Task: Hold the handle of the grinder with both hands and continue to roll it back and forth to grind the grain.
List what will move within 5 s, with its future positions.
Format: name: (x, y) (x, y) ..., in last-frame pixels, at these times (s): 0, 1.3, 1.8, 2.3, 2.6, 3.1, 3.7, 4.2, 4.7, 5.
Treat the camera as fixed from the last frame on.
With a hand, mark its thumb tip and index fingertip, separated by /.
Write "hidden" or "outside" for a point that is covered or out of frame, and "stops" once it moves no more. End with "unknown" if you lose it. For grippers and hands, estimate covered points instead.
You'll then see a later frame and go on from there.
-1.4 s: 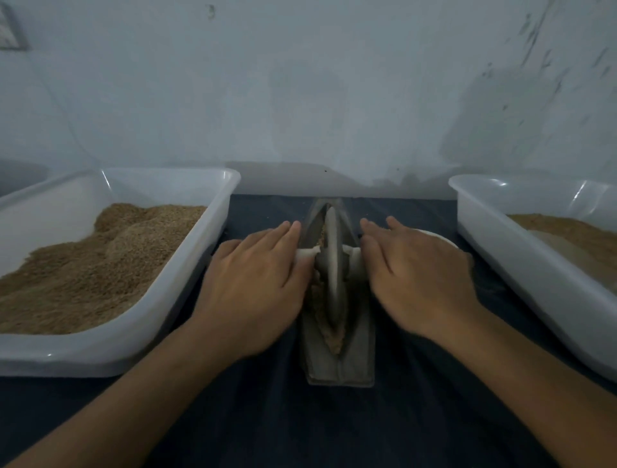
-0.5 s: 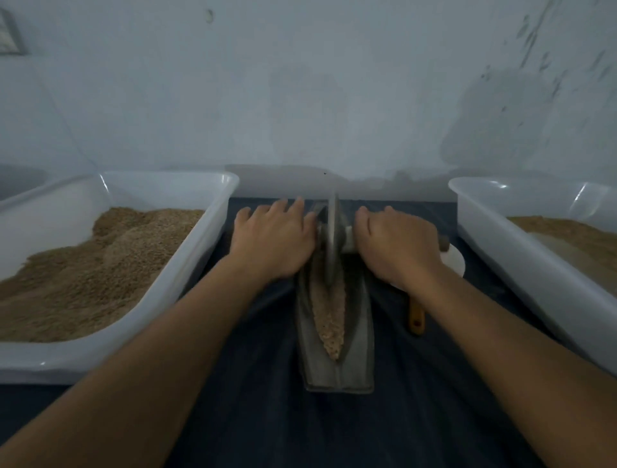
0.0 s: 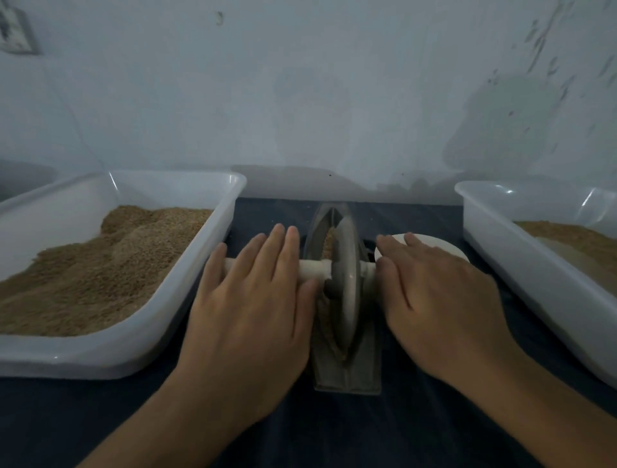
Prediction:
metal grinding wheel with wrapped wooden handle: (346, 277) (341, 230) (338, 251) (344, 269) (339, 253) (337, 270) (336, 237) (337, 242) (338, 264) (329, 248)
left hand: (303, 276)/(286, 240) (317, 208)/(306, 229) (322, 231)/(313, 250) (313, 238)/(306, 244) (305, 221)/(298, 205) (312, 248)/(297, 223) (312, 219)/(299, 224) (308, 217)/(300, 222) (308, 236)/(288, 261) (297, 236)/(282, 258)
right hand: (390, 254)/(382, 245) (377, 218)/(381, 230) (364, 220)/(368, 254) (378, 246)/(368, 262) (366, 226)/(360, 231) (366, 248)/(366, 244) (357, 207)/(367, 233) (353, 209)/(365, 231) (372, 241)/(373, 230) (386, 198)/(376, 196)

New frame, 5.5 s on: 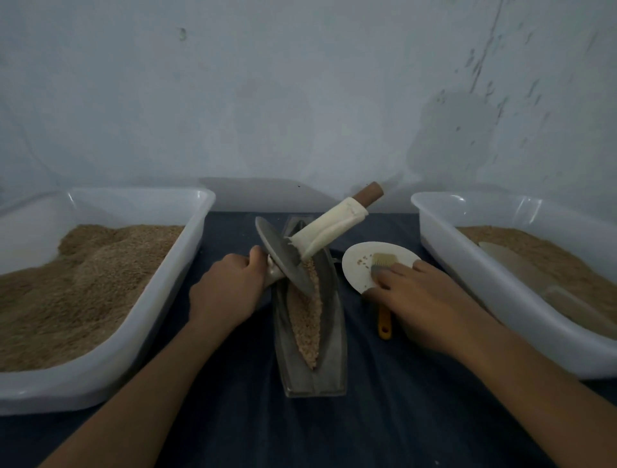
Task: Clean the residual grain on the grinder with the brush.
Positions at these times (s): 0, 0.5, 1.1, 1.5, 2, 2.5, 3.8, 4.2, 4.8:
metal grinding wheel with wrapped wooden handle: (287, 255) (286, 256) (258, 229) (257, 229) (259, 230) (269, 238) (264, 238) (270, 240) (270, 241)
orange-handled brush: (384, 297) (380, 233) (332, 212) (328, 237) (323, 242) (329, 246) (346, 255) (341, 262) (340, 265)
left hand: (253, 248)/(246, 280) (255, 243)/(251, 285) (235, 234)/(253, 264) (234, 235)/(256, 268) (236, 237)/(252, 268) (246, 241)/(247, 273) (246, 250)/(249, 274) (250, 249)/(250, 276) (247, 245)/(251, 275)
right hand: (393, 311)/(359, 291) (375, 229)/(375, 240) (338, 201)/(337, 213) (335, 218)/(348, 244) (324, 222)/(338, 246) (332, 228)/(343, 254) (349, 234)/(355, 262) (339, 237)/(343, 262) (339, 239)/(347, 264)

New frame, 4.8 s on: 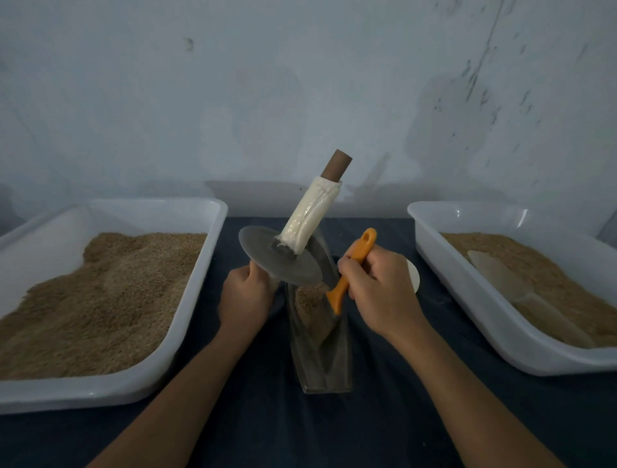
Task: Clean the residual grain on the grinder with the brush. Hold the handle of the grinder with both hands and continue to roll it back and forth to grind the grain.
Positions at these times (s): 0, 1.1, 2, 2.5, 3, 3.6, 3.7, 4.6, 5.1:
metal grinding wheel with wrapped wooden handle: (281, 254) (302, 277) (315, 285) (314, 256) (317, 290) (316, 297) (319, 292) (316, 261) (314, 296)
orange-handled brush: (345, 279) (372, 262) stops
left hand: (261, 258)/(265, 285) (269, 257)/(259, 293) (284, 265)/(276, 283) (287, 231)/(270, 255) (285, 264)/(277, 288) (278, 276)/(273, 301) (281, 268)/(274, 295) (287, 236)/(272, 257) (278, 275)/(270, 301)
right hand: (345, 257)/(352, 279) (442, 267)/(414, 267) (355, 258)/(369, 292) (346, 240)/(351, 254) (358, 262)/(371, 295) (361, 270)/(373, 305) (362, 264)/(374, 300) (349, 246)/(355, 254) (359, 266)/(370, 296)

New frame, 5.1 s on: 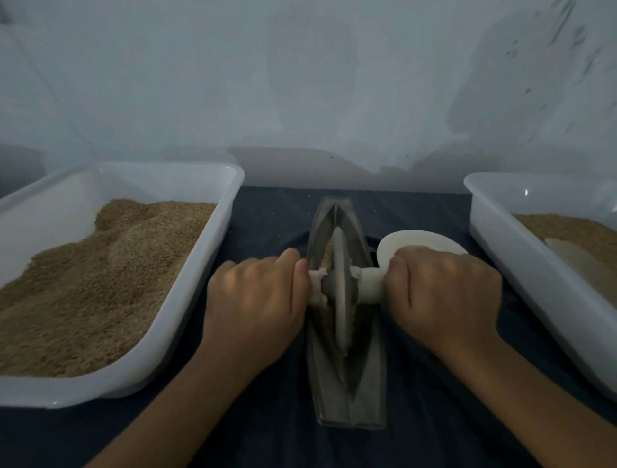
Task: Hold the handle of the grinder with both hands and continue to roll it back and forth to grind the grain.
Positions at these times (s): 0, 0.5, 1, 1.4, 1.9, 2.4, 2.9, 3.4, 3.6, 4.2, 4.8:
metal grinding wheel with wrapped wooden handle: (340, 288) (345, 274) (337, 236) (354, 297) (338, 242) (345, 248) (335, 293) (340, 248) (349, 292) (337, 251) (339, 233)
left hand: (295, 259)/(285, 289) (293, 254)/(287, 279) (301, 207)/(288, 232) (296, 262)/(286, 295) (296, 213)/(284, 236) (303, 215)/(291, 238) (290, 267)/(283, 296) (297, 224)/(290, 243) (296, 266)/(286, 295) (296, 224)/(289, 241) (311, 209)/(294, 229)
right hand: (402, 253)/(414, 292) (399, 246)/(409, 282) (375, 208)/(390, 236) (416, 272)/(421, 310) (381, 210)/(395, 236) (388, 223)/(400, 247) (402, 258)/(417, 298) (388, 218)/(400, 245) (409, 265)/(415, 300) (381, 215)/(396, 248) (379, 224)/(381, 231)

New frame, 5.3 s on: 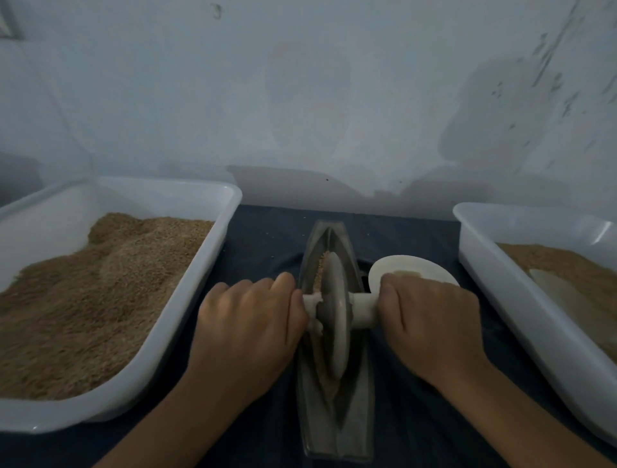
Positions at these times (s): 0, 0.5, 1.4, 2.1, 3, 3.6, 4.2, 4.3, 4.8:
metal grinding wheel with wrapped wooden handle: (335, 311) (332, 265) (330, 266) (336, 261) (328, 263) (334, 312) (330, 263) (329, 279) (333, 278)
left hand: (291, 287)/(280, 316) (295, 240)/(284, 254) (290, 245)/(283, 257) (304, 229)/(287, 250) (294, 242)/(284, 251) (291, 285)/(281, 315) (295, 244)/(282, 255) (287, 267)/(282, 277) (293, 270)/(286, 272)
right hand: (392, 283)/(401, 318) (374, 237)/(382, 262) (370, 232)/(383, 261) (374, 246)/(382, 262) (368, 235)/(382, 261) (394, 285)/(405, 322) (370, 236)/(385, 263) (379, 250)/(394, 286) (375, 249)/(393, 280)

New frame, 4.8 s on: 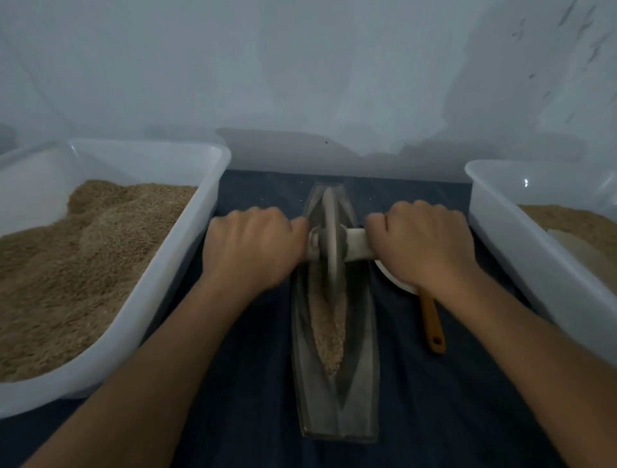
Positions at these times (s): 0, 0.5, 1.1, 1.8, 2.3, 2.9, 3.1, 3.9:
metal grinding wheel with wrapped wooden handle: (333, 243) (331, 235) (332, 226) (343, 283) (331, 222) (336, 240) (338, 220) (334, 235)
left hand: (289, 235)/(281, 238) (290, 215)/(277, 227) (289, 212)/(278, 219) (284, 247)/(272, 281) (292, 189)/(279, 202) (298, 209)/(288, 193) (298, 187)/(288, 201) (305, 206)/(291, 209)
right hand: (379, 210)/(398, 244) (376, 202)/(391, 233) (373, 201)/(387, 224) (409, 257)/(415, 300) (378, 189)/(391, 224) (381, 207)/(388, 241) (386, 206)/(385, 218) (380, 214)/(377, 238)

